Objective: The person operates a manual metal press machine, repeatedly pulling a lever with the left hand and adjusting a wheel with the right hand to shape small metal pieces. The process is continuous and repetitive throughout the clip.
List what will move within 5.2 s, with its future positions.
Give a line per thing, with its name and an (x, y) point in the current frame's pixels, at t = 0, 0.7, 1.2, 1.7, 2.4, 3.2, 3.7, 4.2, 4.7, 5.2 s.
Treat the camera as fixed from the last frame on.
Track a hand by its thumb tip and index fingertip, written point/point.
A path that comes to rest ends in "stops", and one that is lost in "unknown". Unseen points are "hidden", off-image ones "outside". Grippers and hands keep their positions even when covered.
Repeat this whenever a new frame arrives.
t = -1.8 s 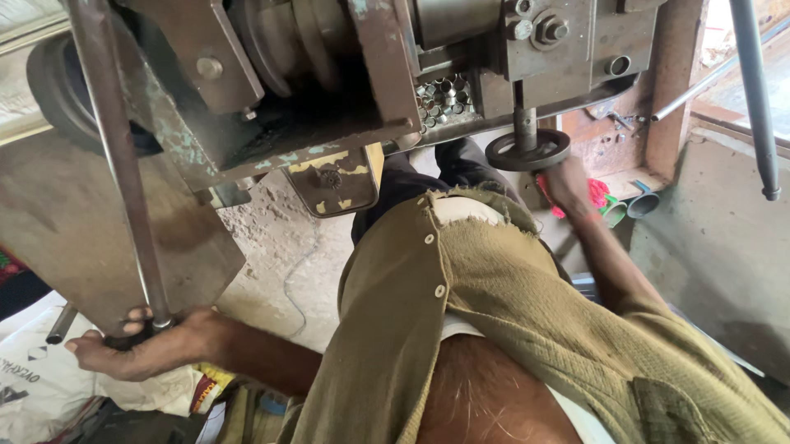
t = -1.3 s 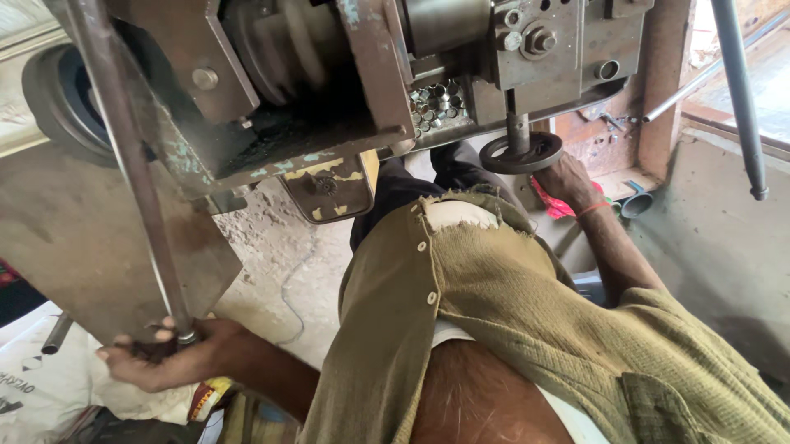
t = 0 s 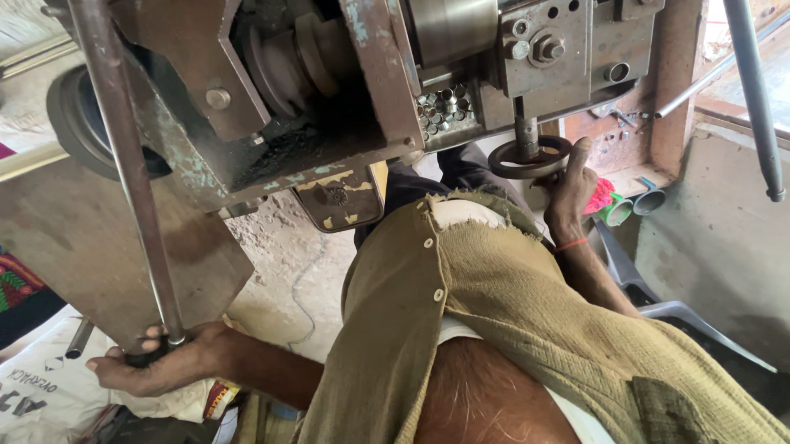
left hand: (100, 369)/(117, 348) (100, 370)/(125, 352) (102, 376)/(120, 355) (80, 378)/(125, 363) (84, 374)/(118, 354) (94, 376)/(110, 352) (106, 369)/(124, 351) (88, 371)/(115, 352) (83, 373)/(119, 355) (94, 370)/(110, 350)
right hand: (590, 142)/(548, 149) (512, 171)/(508, 175) (501, 190)/(488, 186) (508, 177)/(503, 167) (592, 143)/(547, 152) (508, 158)/(499, 157) (522, 169)/(508, 157) (534, 163)/(524, 151) (593, 140)/(550, 152) (549, 155)/(529, 167)

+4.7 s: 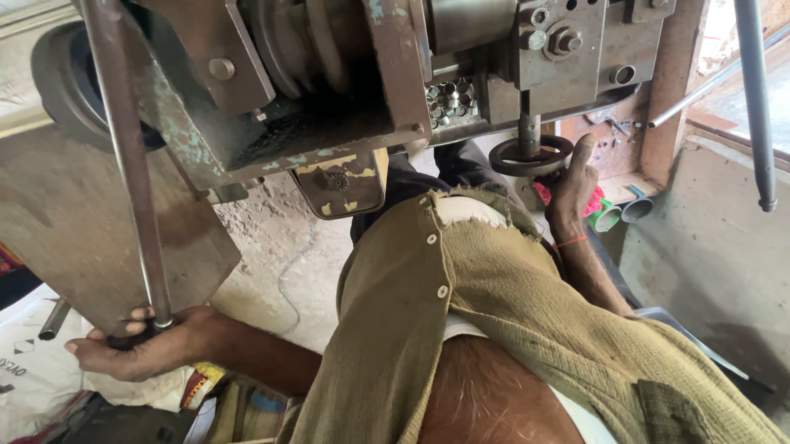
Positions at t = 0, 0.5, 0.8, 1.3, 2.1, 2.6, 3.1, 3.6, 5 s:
long steel lever with black knob: (132, 168) (137, 169) (128, 172) (148, 175) (129, 170) (136, 169) (128, 169) (142, 174) (132, 170)
left hand: (70, 357)/(108, 339) (82, 354)/(99, 334) (72, 354)/(94, 336) (92, 357)/(117, 333) (71, 361)/(107, 342) (79, 364)/(111, 339) (82, 354)/(100, 330) (146, 310)/(100, 340) (80, 357)/(88, 330)
right hand: (599, 142)/(554, 152) (553, 155)/(531, 166) (523, 155)/(519, 156) (519, 164)/(498, 156) (554, 156)/(529, 167) (600, 137)/(551, 150) (506, 167)/(502, 167) (519, 163)/(504, 154) (599, 140)/(552, 150)

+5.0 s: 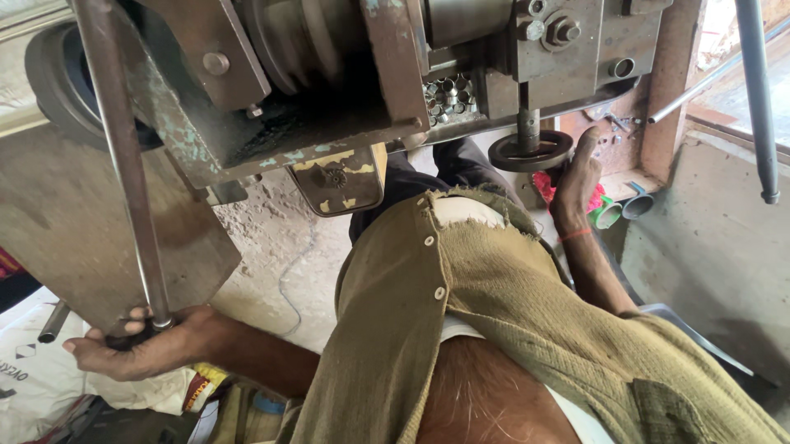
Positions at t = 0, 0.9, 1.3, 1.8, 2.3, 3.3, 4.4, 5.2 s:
left hand: (77, 356)/(86, 329) (126, 323)/(89, 332) (75, 349)/(91, 333) (68, 356)/(94, 336) (74, 354)/(93, 332) (69, 346)/(94, 334) (66, 352)/(94, 336) (84, 352)/(92, 332)
right hand: (600, 136)/(552, 146) (517, 158)/(495, 149) (540, 152)/(533, 145) (595, 138)/(550, 147) (574, 141)/(544, 141) (496, 175)/(497, 166) (601, 133)/(553, 142) (503, 171)/(497, 163)

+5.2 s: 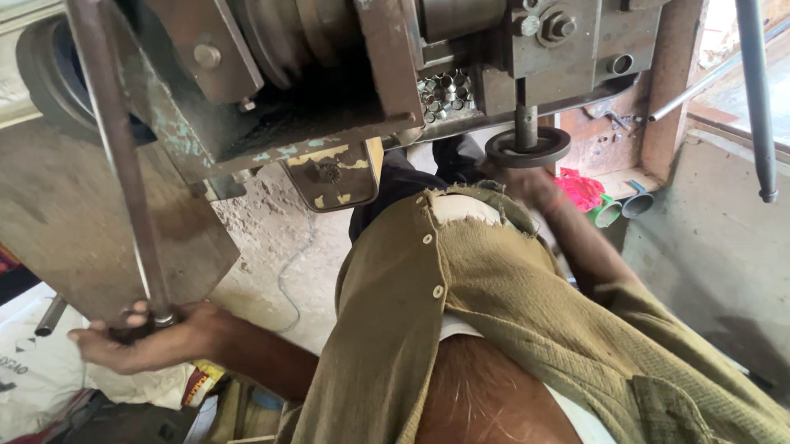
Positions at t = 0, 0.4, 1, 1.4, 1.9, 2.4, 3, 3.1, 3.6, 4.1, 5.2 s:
left hand: (85, 349)/(94, 329) (73, 350)/(92, 329) (67, 348)/(101, 332) (80, 351)/(76, 331) (72, 349)/(101, 334) (130, 330)/(95, 334) (70, 350)/(80, 329) (72, 351)/(85, 330) (80, 354)/(97, 325) (73, 348)/(95, 331) (68, 355)/(91, 329)
right hand: (505, 168)/(499, 159) (510, 173)/(502, 167) (585, 140)/(549, 141) (603, 128)/(553, 142) (540, 143)/(532, 146) (518, 151)/(508, 146) (501, 166)/(498, 155) (538, 150)/(519, 162) (606, 125)/(558, 148) (539, 148)/(530, 155) (502, 157)/(503, 160)

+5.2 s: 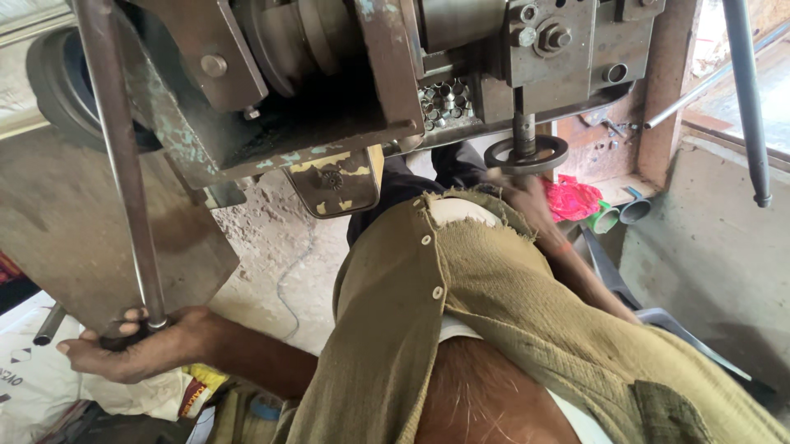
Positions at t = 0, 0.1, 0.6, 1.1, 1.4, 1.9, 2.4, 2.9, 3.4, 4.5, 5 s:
long steel lever with black knob: (125, 168) (124, 167) (123, 169) (128, 171) (136, 176) (137, 179) (132, 175) (127, 176) stops
left hand: (66, 357)/(90, 332) (73, 356)/(89, 333) (68, 357)/(87, 334) (76, 352)/(97, 328) (88, 356)/(91, 327) (80, 361)/(94, 329) (74, 356)/(88, 330) (77, 361)/(90, 333) (79, 357)/(82, 330) (63, 353)/(90, 336) (66, 353)/(93, 333)
right hand: (500, 162)/(501, 166) (538, 150)/(521, 168) (599, 127)/(549, 147) (525, 159)/(513, 161) (509, 174)/(492, 163) (528, 170)/(517, 159) (581, 148)/(544, 151) (606, 135)/(554, 156) (538, 160)/(528, 155) (511, 166)/(503, 173) (590, 136)/(544, 148)

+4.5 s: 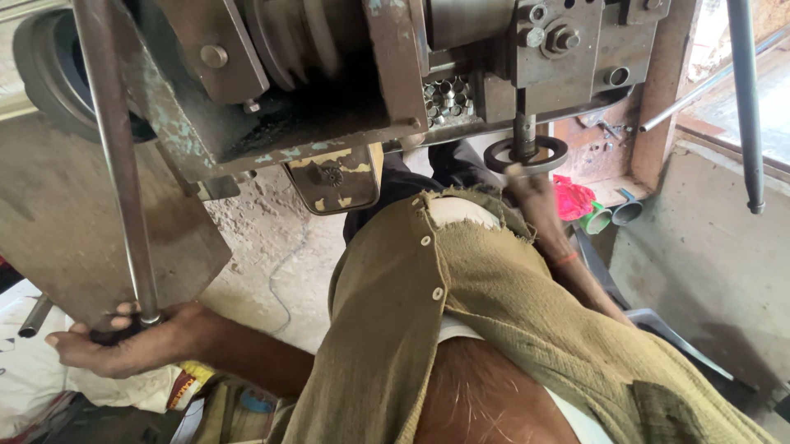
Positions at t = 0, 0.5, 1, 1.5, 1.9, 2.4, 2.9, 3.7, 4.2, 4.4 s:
long steel lever with black knob: (122, 165) (123, 161) (128, 164) (123, 164) (121, 163) (120, 161) (120, 161) (107, 160) (111, 147) (119, 146)
left hand: (55, 349)/(83, 331) (58, 349)/(86, 328) (68, 353)/(83, 327) (96, 336)/(56, 332) (55, 347)/(86, 329) (54, 351)/(83, 330) (60, 352)/(86, 327) (54, 352)/(85, 337) (69, 345)/(85, 329) (62, 347)/(92, 328)
right hand: (511, 165)/(503, 171) (591, 136)/(545, 147) (514, 159)/(508, 169) (493, 183)/(493, 158) (502, 175)/(494, 164) (518, 161)/(511, 183) (596, 136)/(545, 142) (508, 170)/(493, 159) (494, 169)/(487, 158) (531, 174)/(524, 165)

